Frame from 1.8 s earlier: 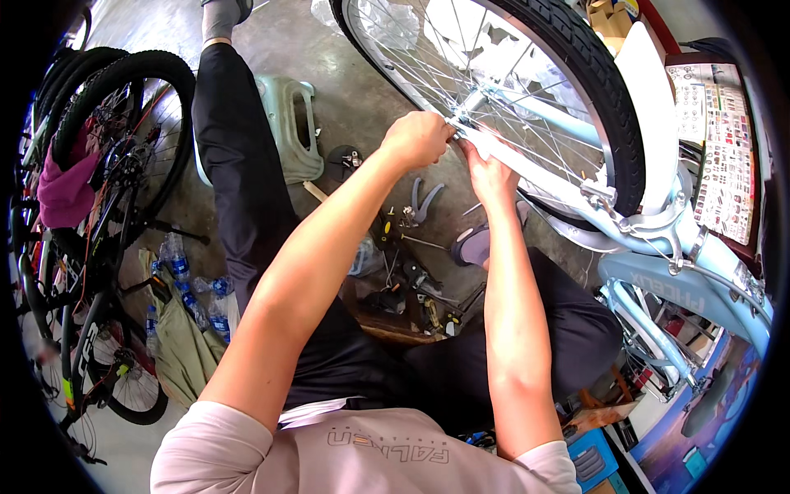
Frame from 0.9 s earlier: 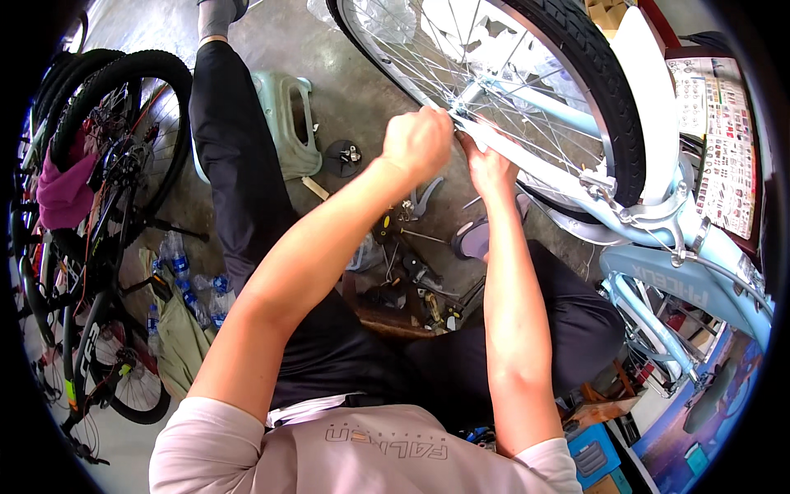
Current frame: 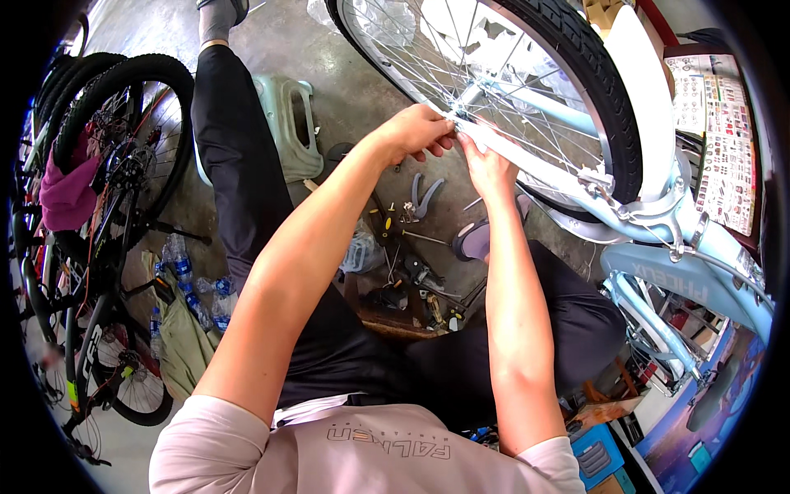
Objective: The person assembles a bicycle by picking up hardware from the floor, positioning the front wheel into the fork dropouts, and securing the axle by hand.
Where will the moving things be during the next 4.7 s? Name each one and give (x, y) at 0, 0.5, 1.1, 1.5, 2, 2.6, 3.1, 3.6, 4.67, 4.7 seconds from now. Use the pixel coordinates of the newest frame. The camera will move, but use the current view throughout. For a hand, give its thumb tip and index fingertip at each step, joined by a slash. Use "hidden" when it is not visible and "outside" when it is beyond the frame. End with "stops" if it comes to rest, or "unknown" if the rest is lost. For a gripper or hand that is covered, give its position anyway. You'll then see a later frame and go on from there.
left hand: (456, 125)/(453, 142) (453, 123)/(451, 140) (447, 130)/(433, 127) (460, 131)/(447, 146) (451, 122)/(452, 138) (453, 135)/(442, 140) (446, 128)/(431, 133) (454, 125)/(451, 143) (446, 133)/(431, 133) (445, 134)/(431, 131)

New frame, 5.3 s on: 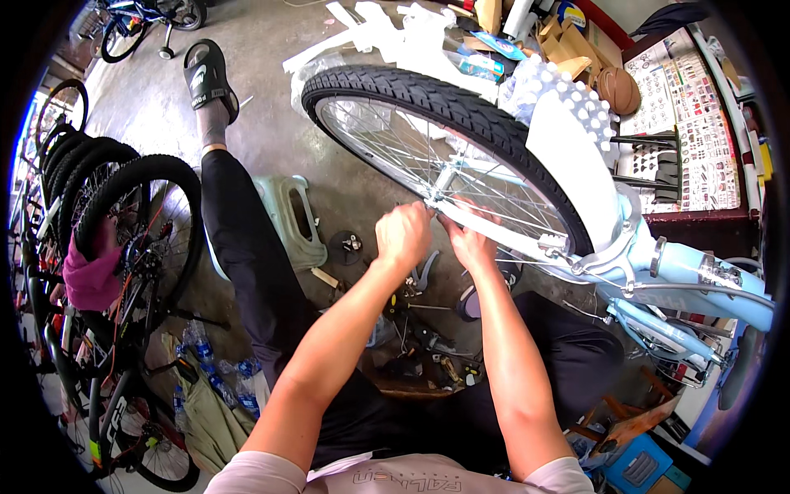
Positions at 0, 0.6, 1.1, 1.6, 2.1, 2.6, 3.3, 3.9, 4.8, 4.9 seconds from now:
bicycle front wheel with black tire: (446, 177) (446, 177) (446, 177) (446, 177) (446, 177) (446, 177) (446, 177) (447, 187) (431, 238) (428, 241)
light blue bicycle frame with fork: (632, 257) (632, 257) (632, 257) (632, 257) (632, 257) (632, 257) (632, 257) (634, 255) (617, 324) (622, 316)
left hand: (429, 213)/(416, 222) (427, 211)/(424, 224) (426, 203)/(430, 220) (427, 214)/(415, 222) (433, 208)/(432, 222) (432, 214)/(419, 222) (430, 213)/(422, 221) (363, 109)/(342, 71) (343, 304)/(315, 269) (347, 316)/(317, 283)
right hand: (442, 218)/(452, 199) (442, 217)/(452, 200) (438, 217)/(450, 199) (443, 219)/(453, 201) (442, 219)/(453, 199) (441, 217)/(453, 199) (442, 217)/(453, 199) (454, 226)/(472, 209) (515, 289)/(511, 280) (484, 363)/(490, 335)

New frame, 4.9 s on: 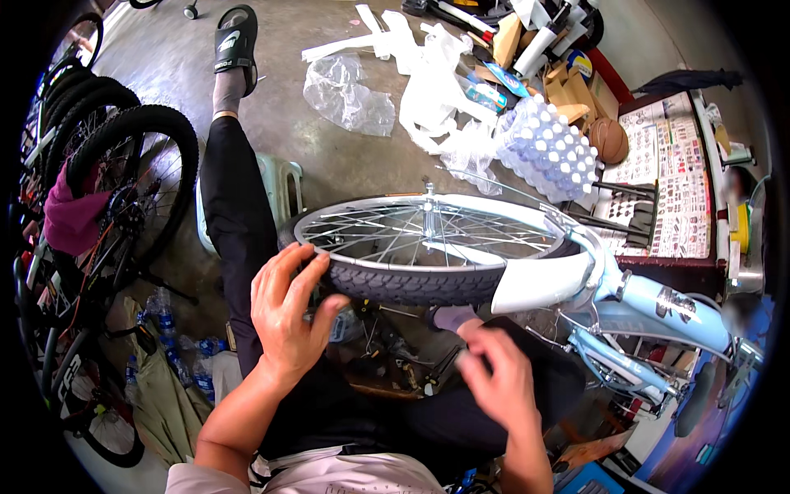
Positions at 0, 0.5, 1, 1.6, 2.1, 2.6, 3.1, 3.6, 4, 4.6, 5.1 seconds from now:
light blue bicycle frame with fork: (607, 282) (609, 281) (614, 292) (617, 299) (619, 298) (622, 297) (618, 290) stops
left hand: (344, 296)/(323, 259) (414, 187)/(395, 189) (448, 200)/(429, 211) (439, 203)/(436, 205) (437, 205)/(440, 206) (437, 205)/(432, 199) (430, 193)/(431, 193) (433, 194)/(435, 192) (444, 197)/(431, 195) stops
right hand: (462, 359)/(469, 334) (453, 160)/(480, 143) (468, 225)/(485, 219) (469, 223)/(487, 222) unknown

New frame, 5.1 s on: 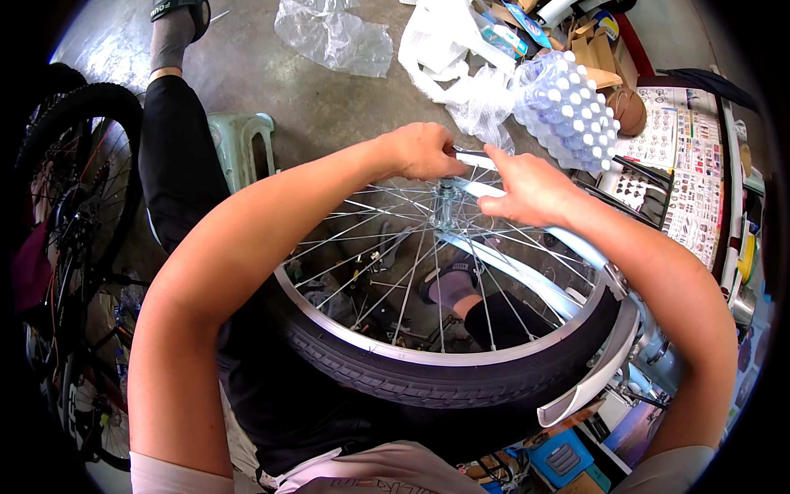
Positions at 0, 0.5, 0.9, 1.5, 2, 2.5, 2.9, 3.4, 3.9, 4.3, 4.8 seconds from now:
left hand: (465, 171)/(441, 163) (459, 169)/(434, 155) (453, 170)/(429, 158) (469, 172)/(450, 160) (470, 167)/(449, 160) (468, 168)/(446, 159) (467, 167)/(446, 159) (467, 169)/(444, 161) (437, 151)/(435, 151) (460, 160)/(442, 164) (458, 170)/(441, 166)
right hand: (487, 203)/(494, 153) (486, 204)/(494, 156) (485, 203)/(498, 170) (486, 202)/(496, 165) (484, 203)/(498, 170) (485, 203)/(495, 166) (487, 202)/(489, 154) (487, 202)/(488, 156) (484, 202)/(492, 168) (486, 204)/(488, 170) (486, 198)/(480, 156)

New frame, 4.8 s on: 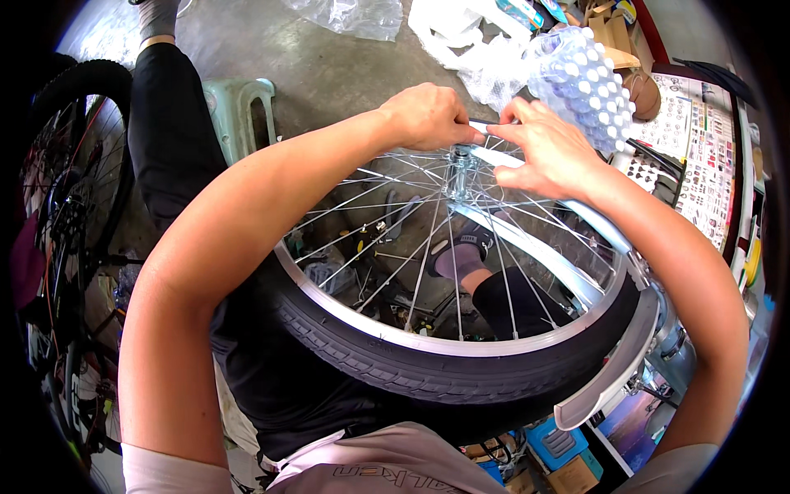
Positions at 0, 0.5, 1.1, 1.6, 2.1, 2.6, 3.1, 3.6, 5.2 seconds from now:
left hand: (472, 138)/(454, 133) (460, 123)/(449, 117) (478, 123)/(452, 116) (484, 123)/(448, 110) (468, 129)/(466, 121) (476, 112)/(481, 100) (432, 154)/(471, 124) (425, 168)/(473, 137) (423, 172)/(472, 141)
right hand: (502, 169)/(496, 124) (507, 171)/(500, 139) (503, 167)/(505, 144) (504, 169)/(505, 143) (505, 170)/(504, 141) (507, 169)/(502, 138) (507, 170)/(499, 135) (507, 172)/(486, 103) (499, 177)/(471, 114)

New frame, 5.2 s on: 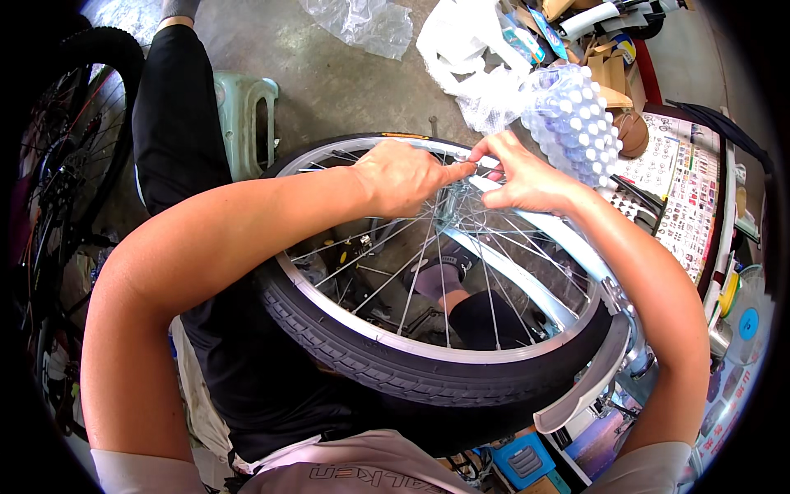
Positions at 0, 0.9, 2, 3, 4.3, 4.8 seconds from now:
right hand: (487, 203)/(466, 141) (491, 198)/(469, 144) (492, 198)/(468, 151) (452, 160)/(462, 153) (453, 157)/(469, 160) (462, 153)/(475, 158)

